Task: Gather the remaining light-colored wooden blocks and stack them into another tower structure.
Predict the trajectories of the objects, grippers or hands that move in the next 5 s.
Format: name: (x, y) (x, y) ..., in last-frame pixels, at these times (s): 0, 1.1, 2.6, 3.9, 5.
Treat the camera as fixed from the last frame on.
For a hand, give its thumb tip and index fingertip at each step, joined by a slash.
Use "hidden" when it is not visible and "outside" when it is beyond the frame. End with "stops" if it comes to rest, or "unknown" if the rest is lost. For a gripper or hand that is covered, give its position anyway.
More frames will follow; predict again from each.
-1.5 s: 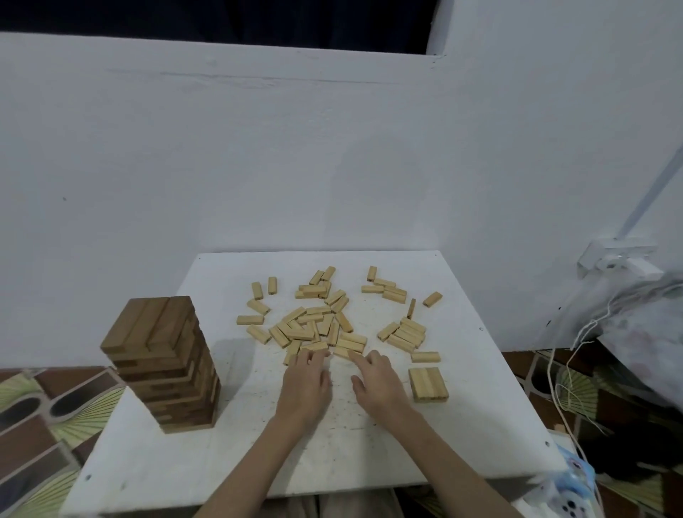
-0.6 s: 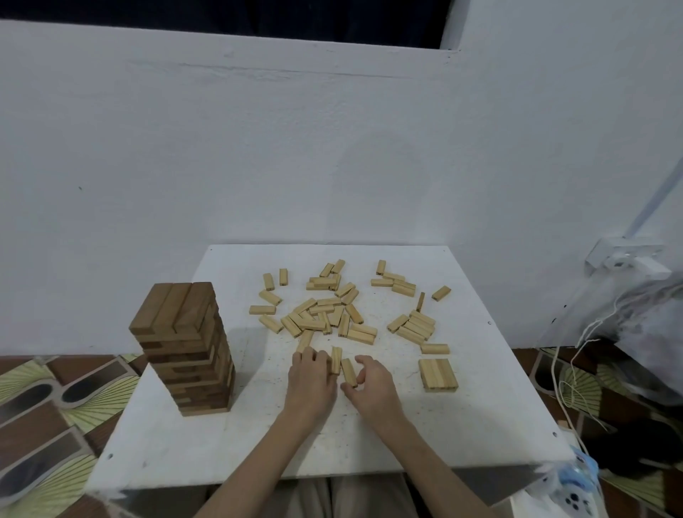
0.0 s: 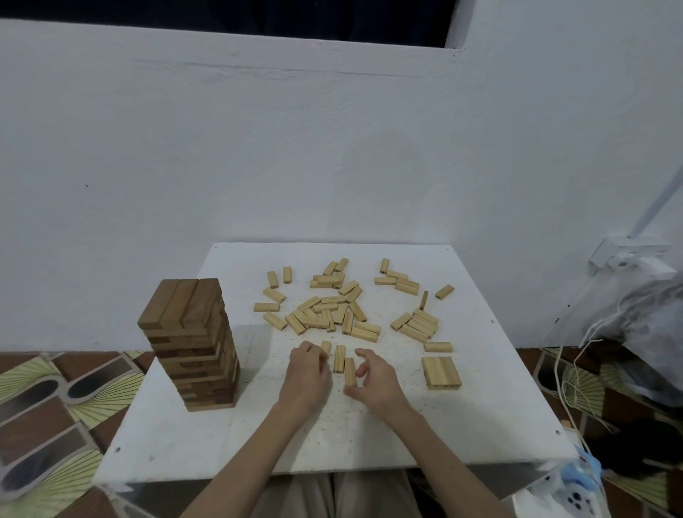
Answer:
light wooden block: (350, 372) (358, 364) (343, 363) (345, 363) (375, 346)
light wooden block: (339, 359) (350, 365) (344, 372) (345, 372) (375, 355)
light wooden block: (324, 350) (343, 367) (346, 381) (346, 381) (377, 365)
left hand: (322, 353)/(326, 350) (351, 377)/(339, 338) (337, 384)/(323, 357) (335, 384)/(325, 358) (367, 367)/(353, 344)
right hand: (342, 385)/(354, 346) (372, 368)/(366, 343) (362, 373)/(364, 353) (360, 377)/(364, 356) (388, 362)/(394, 341)

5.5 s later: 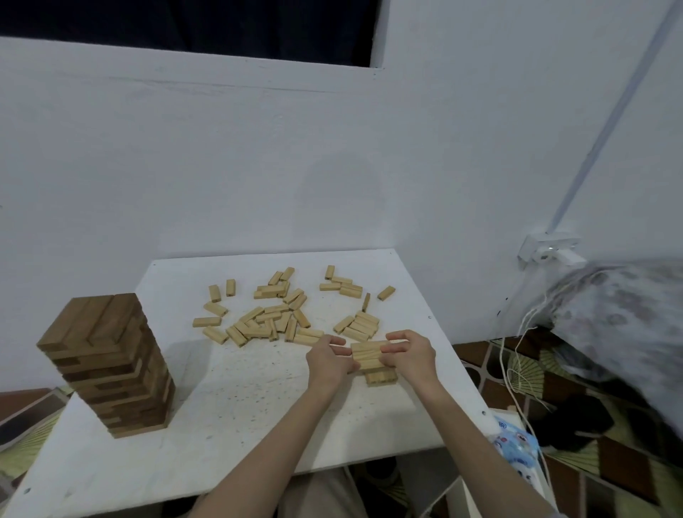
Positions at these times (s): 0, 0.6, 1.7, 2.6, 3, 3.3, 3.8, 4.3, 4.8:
light wooden block: (366, 347) (378, 356) stops
light wooden block: (367, 356) (380, 364) stops
light wooden block: (369, 364) (382, 372) stops
left hand: (359, 367)/(345, 346) (372, 375)/(359, 355) (360, 322)/(352, 347) (363, 324)/(354, 350) (360, 319)/(354, 348) (361, 319)/(355, 346) (360, 317)/(354, 343) (361, 311)/(345, 331) (384, 395)/(367, 331)
right hand: (384, 362)/(385, 341) (396, 371)/(397, 350) (400, 330)/(402, 345) (393, 320)/(392, 348) (398, 315)/(397, 342) (398, 314)/(396, 342) (399, 311)/(395, 338) (398, 312)/(405, 321) (394, 392)/(383, 326)

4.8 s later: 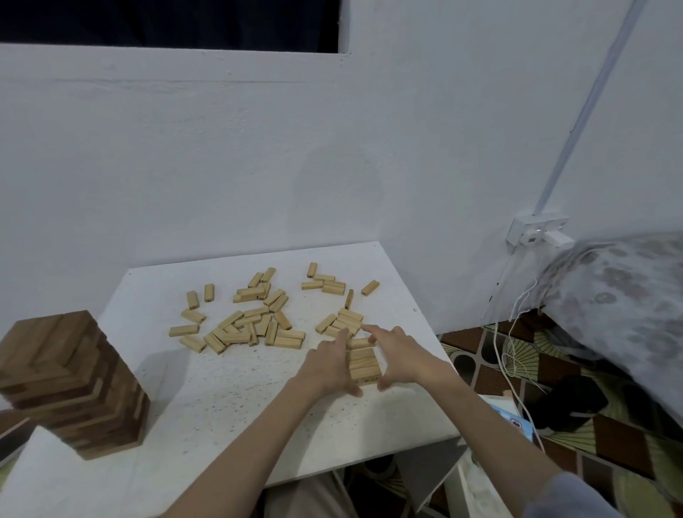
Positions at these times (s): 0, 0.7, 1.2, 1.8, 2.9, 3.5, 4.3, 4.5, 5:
light wooden block: (288, 343) (288, 343) (288, 343) (288, 343) (287, 357) (269, 372) stops
light wooden block: (291, 334) (291, 334) (291, 334) (291, 334) (291, 334) (287, 336) (280, 371) stops
light wooden block: hidden hidden hidden hidden (238, 359) (244, 368) (253, 375) (259, 373) (259, 372)
left hand: (366, 395)/(347, 330) (365, 386)/(346, 322) (372, 378)/(342, 318) (274, 368)/(277, 361) (246, 358)/(241, 353) (281, 385)/(265, 345) (262, 397)/(255, 347) (262, 387)/(256, 342) (271, 390)/(260, 340)
right hand: (376, 391)/(363, 324) (371, 382)/(357, 325) (371, 384)/(362, 318) (324, 364)/(316, 355) (294, 369)/(290, 349) (295, 342)/(282, 325) (281, 374)/(288, 350) (284, 377)/(287, 346) (285, 369)/(285, 343)

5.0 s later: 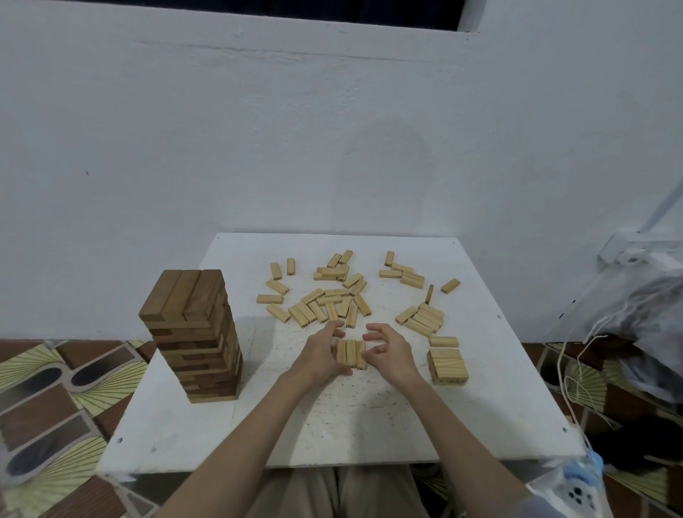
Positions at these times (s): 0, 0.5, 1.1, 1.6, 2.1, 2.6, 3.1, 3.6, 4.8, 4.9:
light wooden block: (351, 352) (350, 358) (347, 372) (347, 371) (347, 370) (347, 370) (347, 370) (349, 369) (449, 351) (453, 353)
light wooden block: (361, 355) (360, 359) (358, 373) (358, 371) (358, 370) (357, 370) (358, 370) (358, 369) (460, 352) (464, 353)
light wooden block: (341, 352) (340, 358) (336, 372) (337, 371) (337, 370) (338, 370) (338, 370) (339, 369) (438, 351) (442, 352)
left hand: (355, 372)/(345, 322) (354, 378)/(345, 331) (350, 391)/(336, 334) (346, 390)/(335, 339) (349, 391)/(337, 339) (351, 390)/(337, 338) (352, 391)/(338, 338) (353, 389)/(337, 336) (455, 368)/(434, 311) (462, 368)/(439, 313)
right hand: (366, 354)/(367, 328) (361, 357)/(359, 331) (371, 368)/(361, 334) (353, 390)/(357, 338) (349, 391)/(353, 333) (346, 392)/(348, 335) (347, 392)/(350, 332) (349, 389)/(350, 333) (451, 369)/(446, 312) (452, 372)/(450, 315)

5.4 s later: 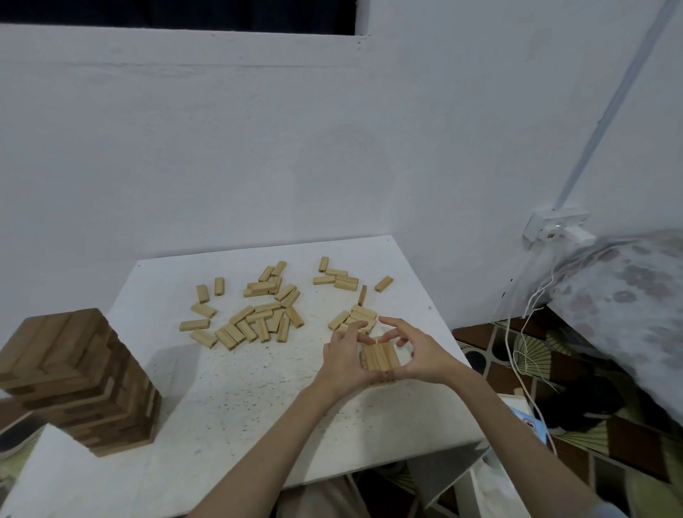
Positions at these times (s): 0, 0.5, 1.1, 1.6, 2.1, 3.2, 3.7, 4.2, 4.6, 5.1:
left hand: (393, 369)/(366, 318) (392, 373)/(364, 321) (394, 374)/(362, 321) (353, 314)/(354, 344) (357, 319)/(352, 345) (395, 385)/(370, 324) (398, 381)/(372, 325) (383, 388)/(366, 327) (387, 389)/(365, 324) (333, 309)/(348, 353)
right hand: (383, 374)/(379, 320) (380, 377)/(377, 322) (381, 375)/(380, 318) (395, 318)/(393, 336) (395, 317)/(394, 338) (383, 387)/(371, 317) (374, 381)/(373, 316) (385, 385)/(376, 319) (386, 388)/(377, 317) (397, 319)/(399, 338)

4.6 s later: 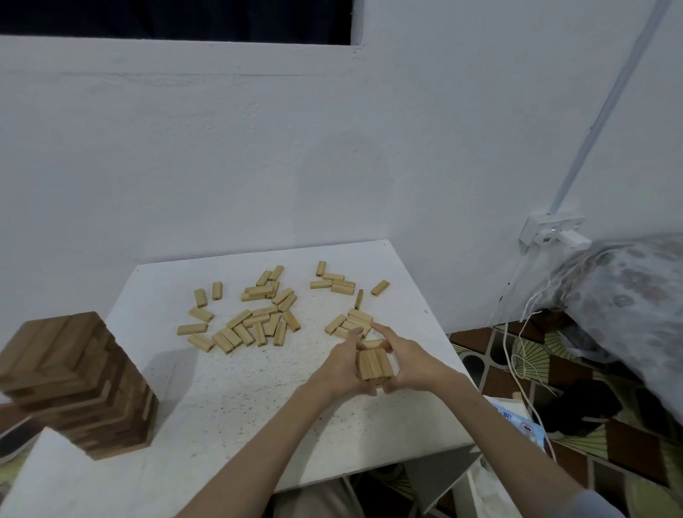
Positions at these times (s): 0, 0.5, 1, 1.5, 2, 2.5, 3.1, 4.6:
light wooden block: (370, 344) (370, 344) (370, 344) (370, 344) (367, 344) (333, 361) (333, 361) hidden
pile of light wooden blocks: (272, 313) (272, 313) (272, 313) (272, 313) (272, 313) (272, 313) (279, 309) (274, 332)
left hand: (382, 392)/(361, 327) (329, 313)/(344, 356) (340, 311)/(346, 350) (324, 317)/(338, 341) (237, 331)/(221, 326) (229, 297)/(204, 292) (269, 288)/(257, 272) (256, 313)/(249, 296)
right hand: (381, 391)/(372, 321) (392, 323)/(394, 342) (390, 308)/(387, 327) (393, 301)/(389, 331) (372, 341)/(374, 329) (350, 288)/(383, 268) (297, 286)/(305, 269) (299, 329)/(310, 306)

